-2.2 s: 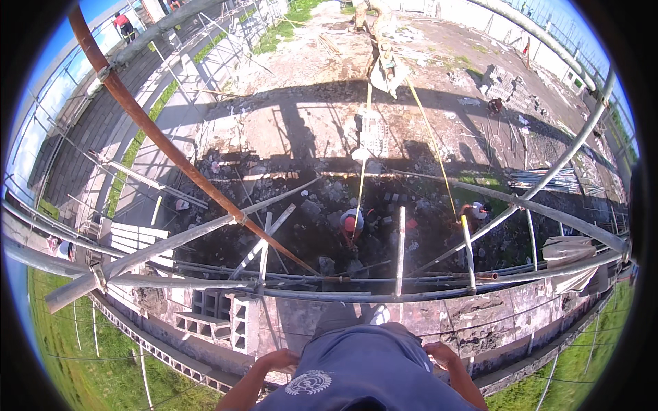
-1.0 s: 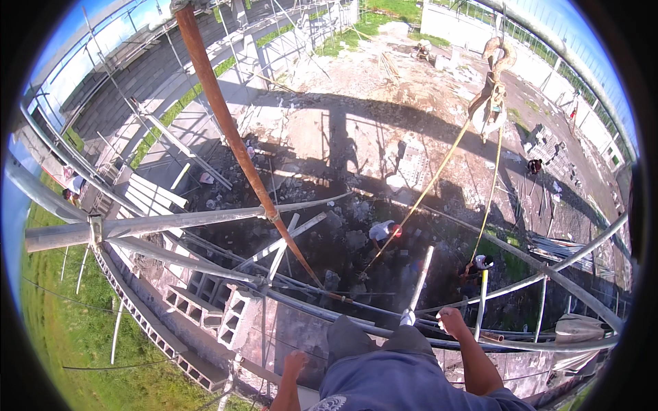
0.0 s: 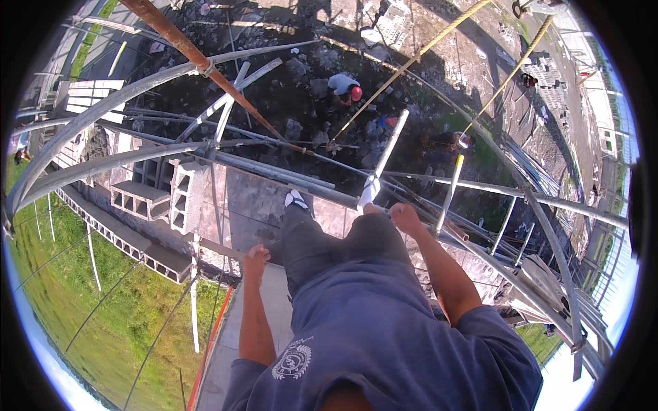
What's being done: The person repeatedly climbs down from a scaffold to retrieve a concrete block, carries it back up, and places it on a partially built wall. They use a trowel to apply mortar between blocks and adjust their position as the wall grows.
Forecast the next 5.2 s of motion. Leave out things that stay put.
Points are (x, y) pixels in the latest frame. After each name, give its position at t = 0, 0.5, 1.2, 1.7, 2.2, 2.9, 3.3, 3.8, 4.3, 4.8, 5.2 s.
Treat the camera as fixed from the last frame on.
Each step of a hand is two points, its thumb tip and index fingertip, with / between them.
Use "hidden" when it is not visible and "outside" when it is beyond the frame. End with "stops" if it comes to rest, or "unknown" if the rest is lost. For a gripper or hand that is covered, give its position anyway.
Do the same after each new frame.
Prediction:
mortar bucket with red handle: (326, 152) (326, 152) (326, 152) (326, 152) (326, 152) (348, 135) (360, 149) (339, 167) (358, 203) (420, 275) (430, 309)
hoist rope with hook and yellow knot: (332, 145) (332, 145) (332, 145) (332, 145) (332, 145) (332, 145) (332, 145) (379, 111) (267, 69) hidden hidden
left hand: (262, 249)/(263, 246) (255, 259)/(256, 257) (335, 206)/(334, 207) (341, 190)/(348, 187) (341, 198)/(344, 201) (327, 199)/(329, 201) (343, 169)/(334, 162) (392, 140)/(377, 122) (245, 102)/(246, 67) (293, 133)/(292, 124) (444, 250)/(444, 234)
right hand: (394, 211)/(391, 215) (381, 211)/(380, 213) (346, 172)/(341, 174) (341, 161)/(332, 166) (345, 143)/(341, 146) (355, 132)/(355, 142) (375, 154)/(374, 165) (344, 185)/(350, 196) (348, 218)/(343, 226) (419, 273)/(409, 277) (428, 307)/(422, 306)

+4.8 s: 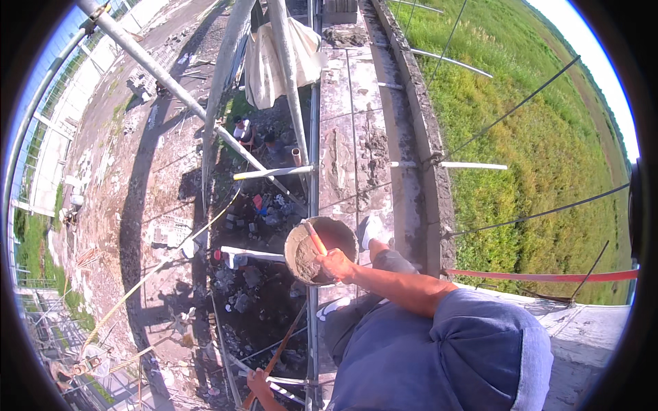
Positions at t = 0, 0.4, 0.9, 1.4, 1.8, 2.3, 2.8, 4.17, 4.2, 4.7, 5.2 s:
mortar bucket with red handle: (321, 251) (388, 160) (425, 114) (423, 99) (401, 63) (386, 23) outside outside outside outside outside
left hand: (257, 370)/(253, 369) (287, 236)/(277, 234) (340, 82)/(334, 86) (278, 2)/(274, 6) outside outside outside outside stops
right hand: (316, 258)/(323, 268) (369, 191)/(370, 200) (425, 150)/(423, 154) (447, 127)/(444, 126) (426, 89)/(423, 87) (407, 45)/(406, 43) (390, 13)/(390, 12) outside outside outside (389, 4)/(391, 7)

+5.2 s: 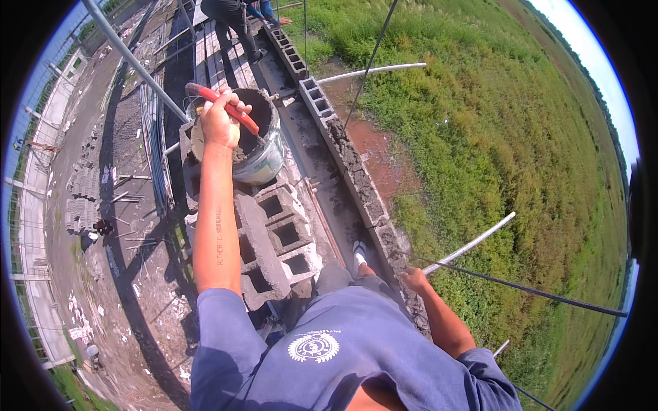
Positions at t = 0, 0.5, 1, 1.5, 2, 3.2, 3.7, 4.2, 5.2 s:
mortar bucket with red handle: (247, 138) (262, 126) (254, 109) (233, 121) (236, 119) (239, 150) (247, 150) (247, 151) (251, 155)
left hand: (229, 92)/(228, 89) (217, 97)/(218, 95) (218, 106)/(220, 103) (251, 115)/(253, 117) (270, 94)/(265, 99) (216, 194)/(220, 205) (224, 195)/(236, 202) (226, 200)/(238, 206) (235, 212)/(249, 222)
right hand: (402, 273)/(405, 275) (409, 211)/(410, 215) (347, 186)/(354, 192) (276, 120)/(288, 123) (271, 122)/(279, 128) (244, 103)/(250, 117) (246, 108)/(260, 119) (248, 110)/(265, 115) (250, 112)/(251, 119)

